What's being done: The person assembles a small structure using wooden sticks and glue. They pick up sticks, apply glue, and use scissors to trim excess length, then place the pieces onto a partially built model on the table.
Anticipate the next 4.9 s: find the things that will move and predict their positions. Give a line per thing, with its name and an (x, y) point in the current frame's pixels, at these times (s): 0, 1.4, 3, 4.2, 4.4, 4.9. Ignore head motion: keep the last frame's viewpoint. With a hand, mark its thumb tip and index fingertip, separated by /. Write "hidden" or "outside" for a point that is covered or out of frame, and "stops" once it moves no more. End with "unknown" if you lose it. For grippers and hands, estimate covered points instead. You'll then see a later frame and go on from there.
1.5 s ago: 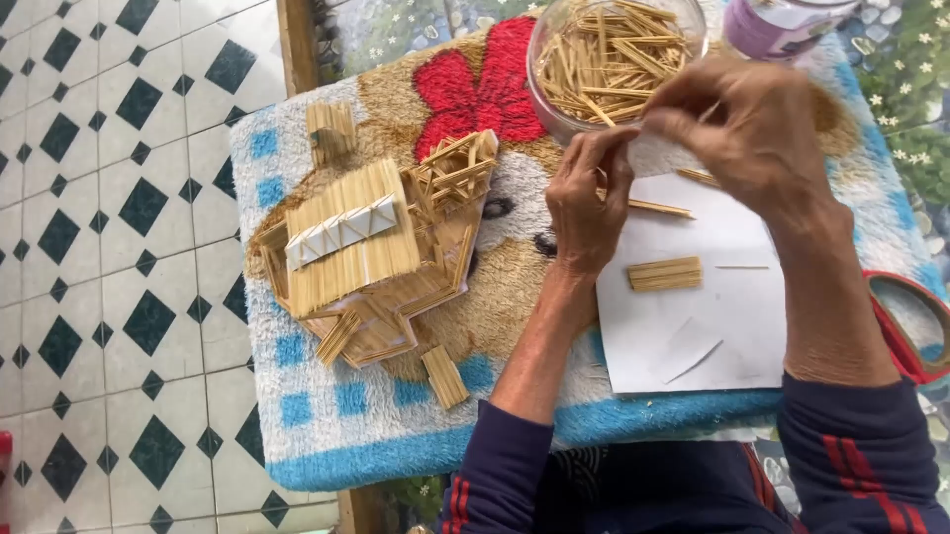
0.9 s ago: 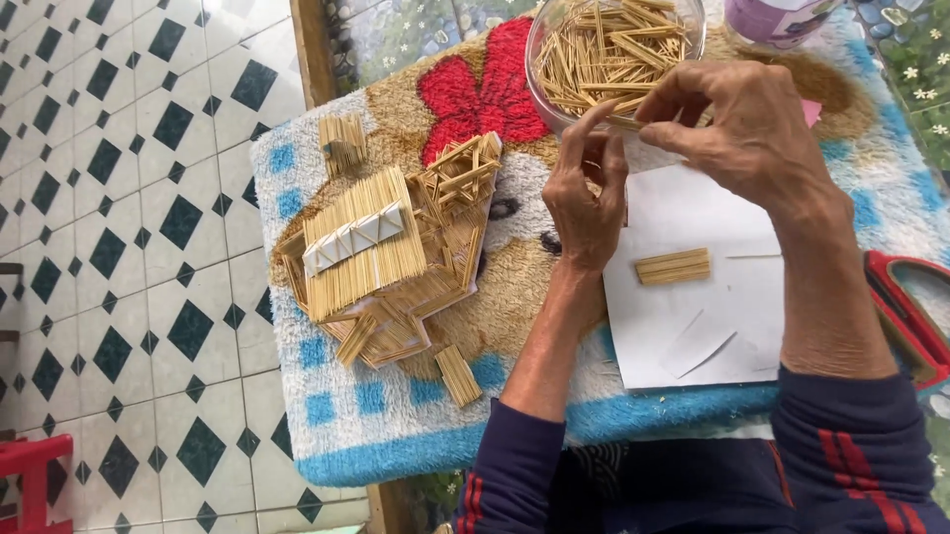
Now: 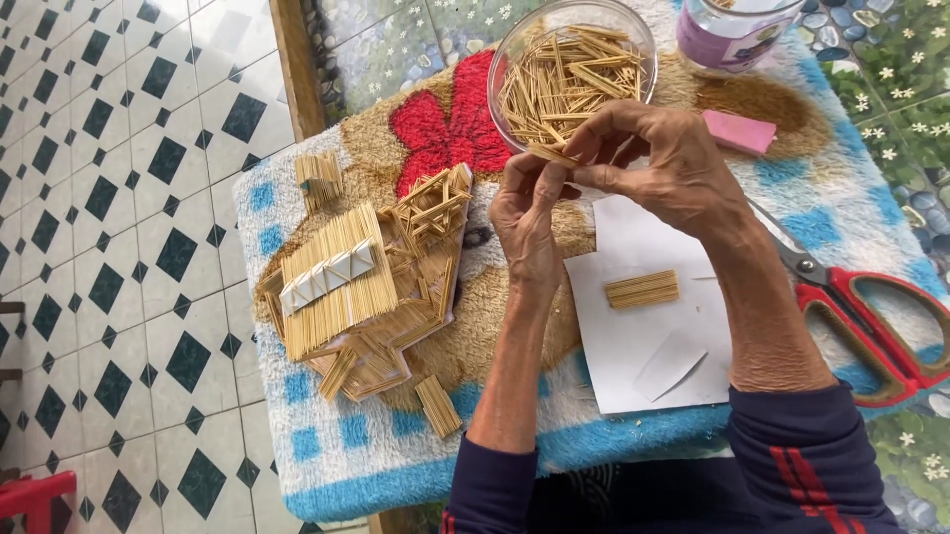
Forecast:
small bundle of wooden sticks: (552, 154) (573, 169) (535, 165) (514, 158) (516, 159) (523, 162)
left hand: (556, 170)/(555, 162) (575, 171)/(575, 163) (527, 170)/(526, 139) (508, 163)/(504, 133) (518, 161)/(512, 133) (534, 165)/(528, 145)
right hand: (570, 173)/(568, 156) (560, 148)/(571, 142) outside (540, 171)/(545, 151) (543, 166)/(548, 154) (556, 163)/(551, 163)

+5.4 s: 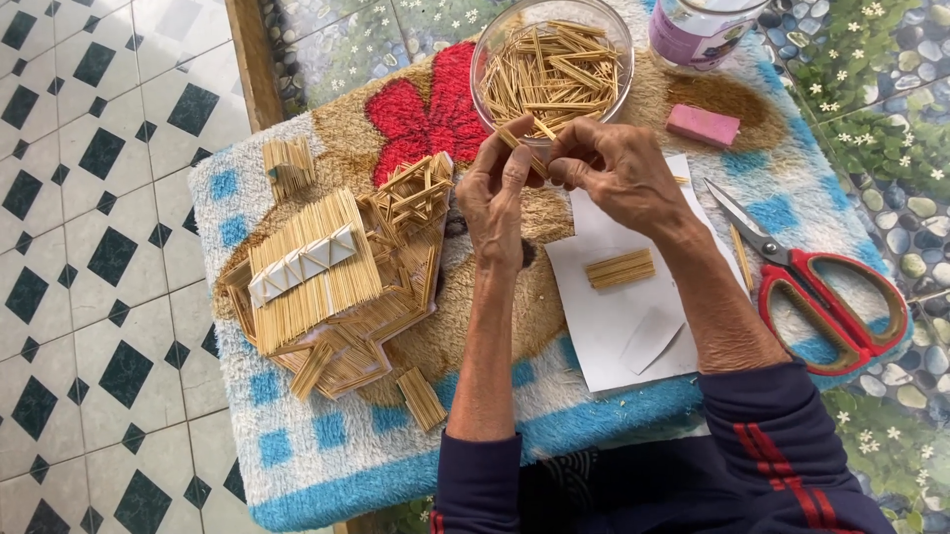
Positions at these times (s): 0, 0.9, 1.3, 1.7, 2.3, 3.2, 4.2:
small bundle of wooden sticks: (522, 153) (526, 153) (539, 159) (559, 165) (600, 170) (588, 334) (602, 350)
small white paper scrap: (652, 340) (652, 340) (652, 340) (652, 340) (652, 340) (652, 340) (682, 277)
left hand: (527, 144)/(524, 117) (525, 154)/(530, 123) (539, 159)/(544, 127) (560, 162)/(563, 126) (596, 169)/(594, 149) (600, 367)/(571, 314) (606, 362)/(600, 356)
right hand: (547, 162)/(552, 166) (700, 50)/(701, 53) outside (948, 140)/outside (674, 220)/(684, 185) (592, 338)/(606, 319) (727, 256)/(711, 251)

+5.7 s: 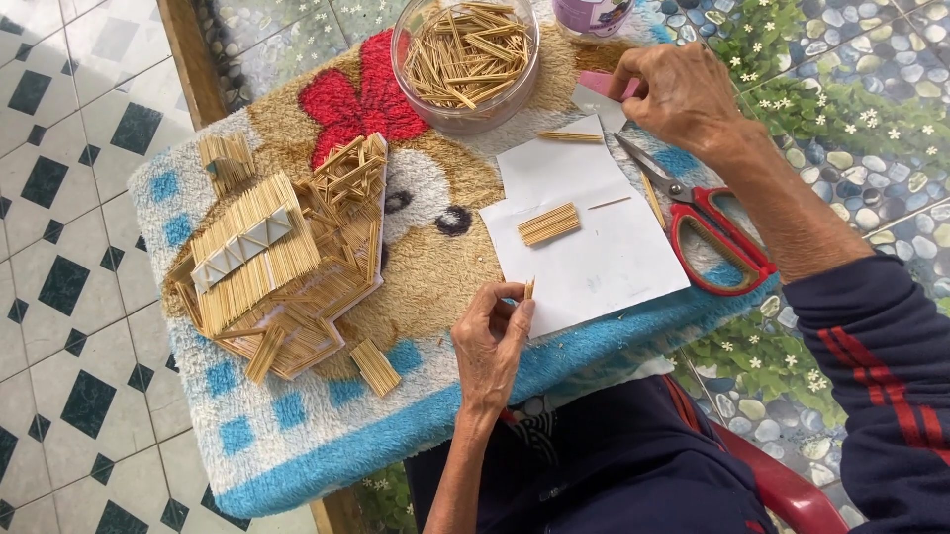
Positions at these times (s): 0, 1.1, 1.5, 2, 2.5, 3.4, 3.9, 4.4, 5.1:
small bundle of wooden sticks: (528, 291) (518, 295) (505, 308) (504, 314) (526, 320) (546, 324) (514, 319) (526, 320) (541, 319)
small white paper scrap: (601, 107) (586, 126) stops
left hand: (529, 300)/(528, 299) (519, 304)/(519, 300) (513, 314)/(506, 306) (510, 319)/(505, 304) (535, 326)/(530, 310) (552, 327)/(552, 328) (513, 320)/(505, 318) (543, 327)/(529, 321) (551, 326)/(544, 324)
right hand: (636, 100)/(617, 91) (585, 166)/(579, 155) (506, 313)/(507, 293) (517, 333)/(520, 315) (547, 324)/(547, 313) (544, 313)/(546, 309) (536, 338)/(534, 320) (537, 321)/(534, 314) (551, 311)/(546, 316)

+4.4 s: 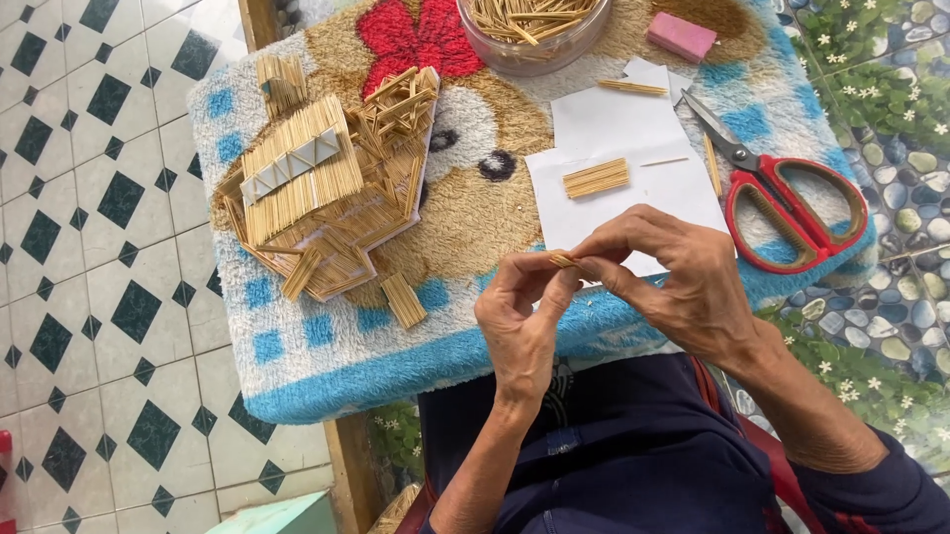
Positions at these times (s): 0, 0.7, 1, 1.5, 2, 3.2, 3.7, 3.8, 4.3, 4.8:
small bundle of wooden sticks: (564, 260) (579, 263) (576, 262) (581, 259) (587, 261) (559, 254) (514, 240) (516, 238) (493, 247) (513, 258)
left hand: (580, 270)/(566, 263) (588, 271)/(581, 267) (582, 270)/(579, 267) (590, 268)/(584, 266) (594, 267)/(588, 265) (550, 253)/(553, 251) (509, 240)/(509, 235) (511, 239)/(511, 232) (481, 252)/(487, 243) (511, 263)/(513, 254)
right hand: (576, 261)/(574, 253) (590, 255)/(585, 259) (585, 255)/(576, 256) (589, 256)/(586, 255) (597, 256)/(596, 257) (690, 166)/(695, 171) unknown

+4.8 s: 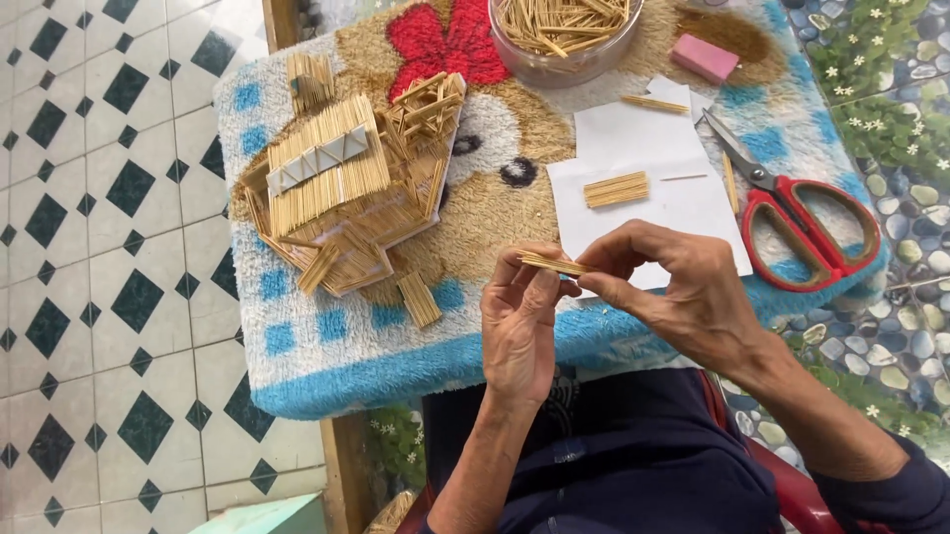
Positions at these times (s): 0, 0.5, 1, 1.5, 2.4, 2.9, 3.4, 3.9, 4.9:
small bundle of wooden sticks: (552, 264) (589, 266) (596, 269) (563, 263) (566, 268) (567, 266) (571, 260) (564, 261) (554, 255)
red-handled scissors: (782, 203) (782, 203) (853, 189) (742, 321) (720, 328) (708, 335) (699, 336) (691, 333) (686, 317)
left hand: (550, 269)/(552, 261) (581, 270)/(590, 248) (592, 273)/(591, 252) (555, 270)/(555, 254) (564, 276)/(559, 266) (562, 273)/(558, 269) (567, 258)/(566, 256) (561, 260)/(558, 263) (550, 254)/(548, 254)
right hand: (577, 284)/(581, 271) (811, 252)/(849, 217) (854, 241)/(867, 209) (758, 371)/(771, 302) (733, 360)/(740, 308) (723, 368)/(734, 329) (703, 374)/(718, 341) (706, 368)/(717, 339) (691, 358)/(711, 313)

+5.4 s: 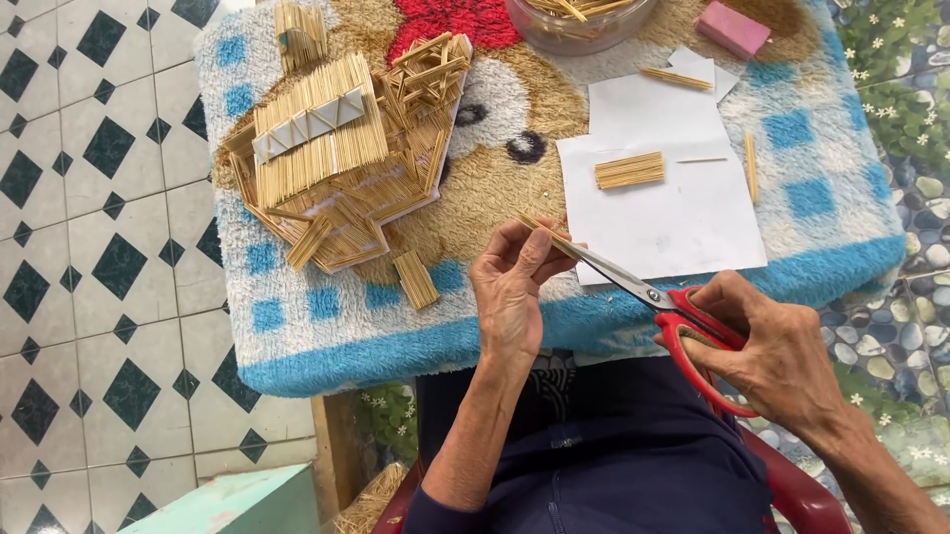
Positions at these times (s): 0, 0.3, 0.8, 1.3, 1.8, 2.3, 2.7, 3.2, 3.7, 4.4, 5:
small bundle of wooden sticks: (552, 237) (546, 236) (542, 233) (558, 236) (592, 256) (595, 263) (583, 261) (547, 255) (558, 180) (563, 66) (592, 73)
red-handled scissors: (671, 309) (659, 309) (666, 300) (739, 234) (748, 237) stops
single thin wooden stick: hidden hidden hidden hidden hidden hidden hidden hidden (662, 105) (651, 95) (640, 86)
left hand: (542, 236)/(544, 233) (537, 236)/(536, 233) (532, 234)/(530, 234) (545, 235)/(547, 230) (603, 263)/(597, 254) (610, 276)/(598, 267) (593, 263)/(582, 259) (550, 258)/(545, 247) (564, 183)/(556, 173) (572, 76)/(569, 59) (592, 69)/(599, 56)
right hand: (677, 346)/(692, 312) (661, 342)/(680, 317) (667, 343)/(687, 305) (766, 262)/(771, 208) (615, 278)/(623, 267) (618, 280)/(625, 276) (615, 265)/(623, 261) (685, 219)/(693, 217) (708, 118)/(712, 122) outside (693, 70)/(693, 70)

